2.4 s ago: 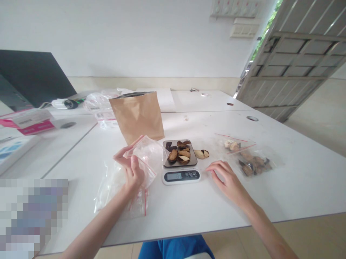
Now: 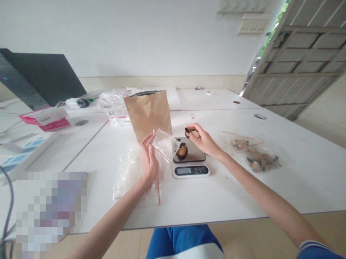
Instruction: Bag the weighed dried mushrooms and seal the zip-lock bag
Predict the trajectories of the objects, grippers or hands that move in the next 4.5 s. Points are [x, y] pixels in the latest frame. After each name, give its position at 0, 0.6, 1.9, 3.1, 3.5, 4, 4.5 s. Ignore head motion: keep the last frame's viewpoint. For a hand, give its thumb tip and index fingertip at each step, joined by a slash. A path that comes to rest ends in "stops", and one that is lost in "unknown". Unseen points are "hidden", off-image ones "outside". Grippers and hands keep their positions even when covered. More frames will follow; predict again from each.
clear zip-lock bag with red seal: [164, 146] [161, 150] hidden [182, 165] [191, 174] [193, 177] [193, 179]
bunch of dark dried mushrooms: [190, 133] [163, 154] hidden [181, 168] [191, 177] [193, 179] [191, 181]
right hand: [188, 136]/[185, 130] [160, 140]/[160, 134] [166, 146]/[166, 141] [197, 161]/[191, 155] [211, 161]/[203, 162] [221, 164]/[213, 168] [219, 164]/[211, 169]

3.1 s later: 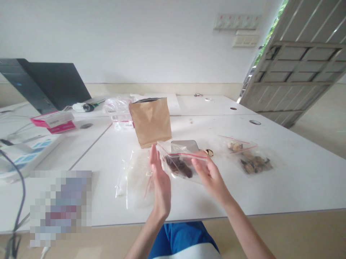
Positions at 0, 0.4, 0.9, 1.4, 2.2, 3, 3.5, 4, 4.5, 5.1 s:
clear zip-lock bag with red seal: [180, 164] [188, 172] [190, 176] [190, 177] [189, 180] [192, 184] [192, 185] [192, 184] [192, 186] [188, 183]
bunch of dark dried mushrooms: [179, 166] [187, 175] [189, 178] [187, 179] [187, 181] [191, 188] [191, 188] [190, 187] [191, 189] [185, 184]
right hand: [192, 161]/[188, 155] [206, 161]/[199, 163] [215, 164]/[209, 168] [213, 165]/[206, 169] [209, 169]/[204, 171] [207, 175]/[203, 172] [203, 177]/[202, 178] [199, 178]/[196, 172] [198, 177]/[196, 177] [191, 174]/[189, 175]

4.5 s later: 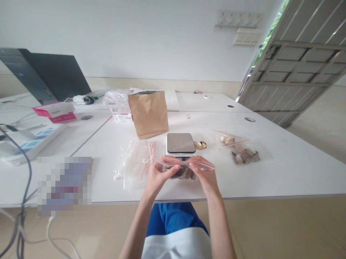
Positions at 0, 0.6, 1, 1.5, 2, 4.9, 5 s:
clear zip-lock bag with red seal: [183, 170] [180, 167] [183, 164] [242, 159] [246, 161] stops
bunch of dark dried mushrooms: [182, 173] [177, 169] [181, 168] [241, 164] [247, 166] stops
brown paper pouch: [149, 114] [149, 114] [149, 114] [149, 114] [149, 114] [163, 132] [163, 133]
left hand: [180, 164]/[179, 164] [178, 158]/[177, 163] [175, 148]/[177, 159] [160, 112]/[166, 109] [145, 91]/[145, 84] [152, 130]/[156, 133] [153, 131]/[157, 133]
right hand: [189, 162]/[187, 163] [182, 159]/[181, 160] [202, 149]/[190, 154] [260, 141]/[252, 141] [216, 148]/[211, 141] unknown

